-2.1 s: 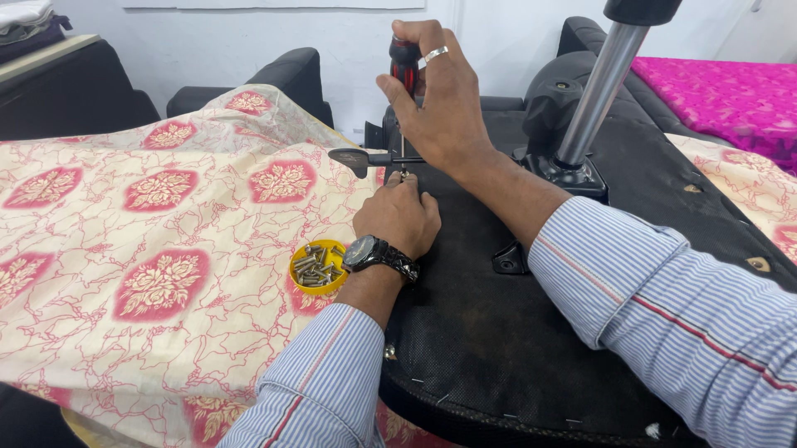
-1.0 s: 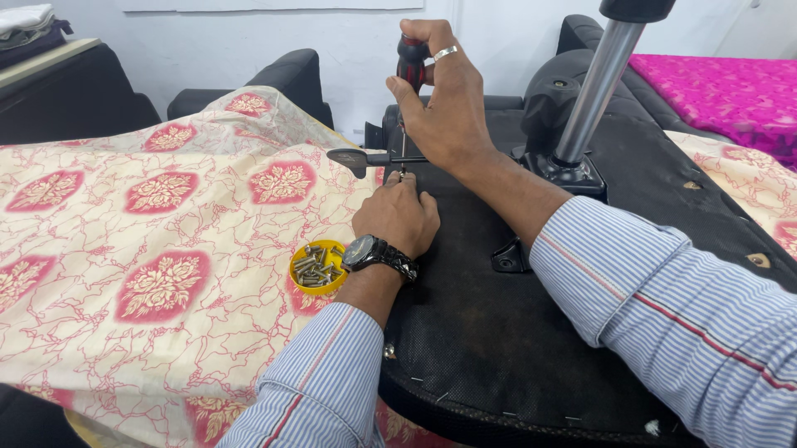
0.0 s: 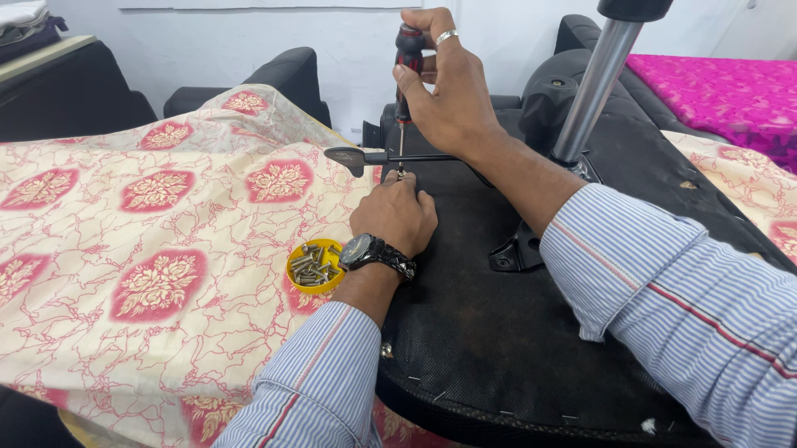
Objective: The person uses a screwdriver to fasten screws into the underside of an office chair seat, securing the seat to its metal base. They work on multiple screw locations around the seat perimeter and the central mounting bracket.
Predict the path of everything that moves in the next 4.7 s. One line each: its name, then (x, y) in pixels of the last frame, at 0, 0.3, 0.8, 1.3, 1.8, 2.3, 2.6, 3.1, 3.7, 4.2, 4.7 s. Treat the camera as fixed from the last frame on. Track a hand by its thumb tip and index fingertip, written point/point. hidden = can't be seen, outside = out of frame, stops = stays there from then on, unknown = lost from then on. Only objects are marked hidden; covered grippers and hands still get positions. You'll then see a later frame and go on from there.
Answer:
right hand: (395, 68)/(405, 18) (390, 68)/(411, 22) (395, 69)/(410, 22) (383, 78)/(405, 23) (397, 72)/(417, 24) (382, 82)/(407, 25) (391, 82)/(414, 29) (389, 82)/(412, 23) (401, 74)/(410, 15) (400, 80)/(411, 22) (401, 82)/(418, 25)

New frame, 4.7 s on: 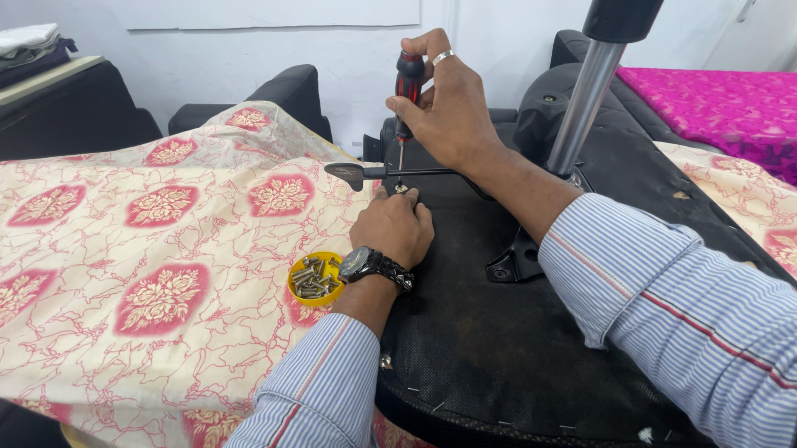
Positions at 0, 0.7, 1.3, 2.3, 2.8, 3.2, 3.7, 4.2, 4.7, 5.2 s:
red and black screwdriver: (406, 108) (405, 107) (407, 105) (400, 106) (392, 105) (396, 107) (395, 111) (501, 125) (494, 236) (469, 235)
left hand: (418, 207)/(413, 190) (419, 207)/(413, 190) (418, 206)/(412, 190) (419, 206)/(413, 191) (419, 207)/(412, 190) (417, 209)/(411, 192) (420, 206)/(412, 191) (420, 246)/(394, 210) (374, 267)/(371, 245) (364, 341)/(361, 292)
right hand: (397, 101)/(412, 48) (396, 96)/(409, 41) (392, 96)/(414, 46) (378, 93)/(401, 45) (387, 91)/(392, 38) (384, 92)/(399, 37) (385, 99)/(403, 49) (503, 35)/(488, 59) (432, 191)/(429, 182) (422, 233)/(425, 221)

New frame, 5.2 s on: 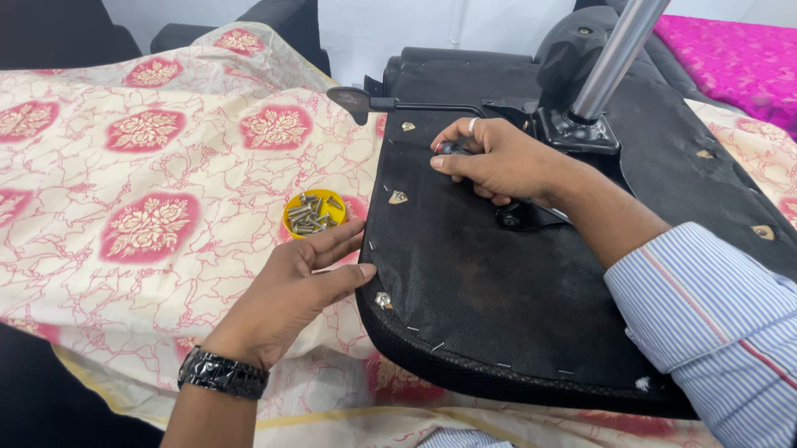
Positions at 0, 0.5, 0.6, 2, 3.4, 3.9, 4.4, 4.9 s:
red and black screwdriver: (486, 171) (471, 157) (469, 159) (463, 165) (443, 137) (391, 144) (392, 177) (354, 202)
yellow dish of screws: (315, 214) (315, 214) (315, 214) (206, 241) (219, 239) stops
left hand: (369, 273)/(366, 225) (374, 305)/(373, 240) (377, 308)/(374, 237) (172, 254)/(172, 254) (450, 156)/(450, 161) (427, 163)/(412, 164) (434, 182)/(403, 225) (382, 205)/(353, 236)
right hand: (436, 164)/(438, 155) (430, 170)/(438, 152) (429, 173)/(437, 151) (431, 184)/(436, 158) (565, 62)/(557, 64) (578, 87)/(595, 80) (697, 95)/(712, 83) (720, 148)/(737, 148)

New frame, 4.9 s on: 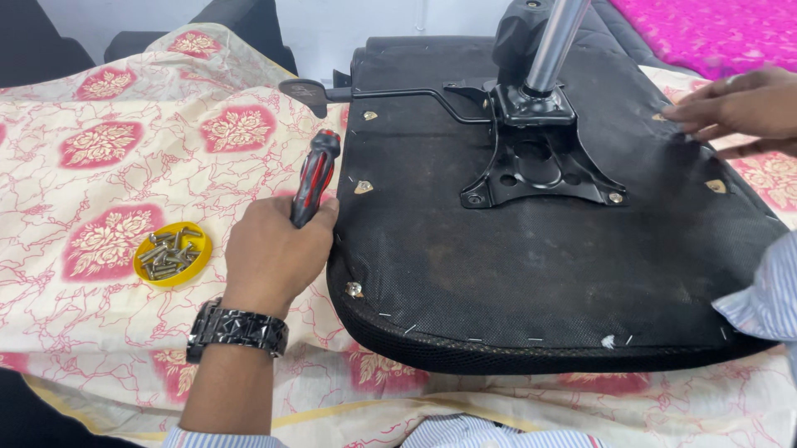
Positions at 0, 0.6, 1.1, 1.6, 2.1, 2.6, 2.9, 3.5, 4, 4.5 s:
red and black screwdriver: (308, 202) (309, 245) (284, 237) (220, 171) (224, 175) (212, 217) (230, 266) (229, 251) (189, 151) (234, 53)
black office chair seat with metal base: (533, 184) (537, 188) (533, 182) (505, 159) (485, 176) (486, 181) (476, 180) (480, 183) (472, 159) (472, 134)
left hand: (336, 201)/(311, 235) (352, 237)/(351, 270) (342, 232)/(332, 253) (284, 167)/(268, 186) (276, 171)/(260, 192) (264, 212)/(246, 251) (280, 236)/(279, 268) (306, 231)/(273, 266) (277, 150)/(235, 172) (298, 66)/(274, 70)
right hand: (667, 113)/(684, 112) (680, 158)/(686, 196) (671, 155)/(681, 194) (657, 143)/(652, 183) (641, 170)/(660, 204) (639, 123)/(663, 132) (613, 74)/(632, 79) (589, 73)/(603, 103) (634, 74)/(634, 94) (698, 109)/(739, 143)

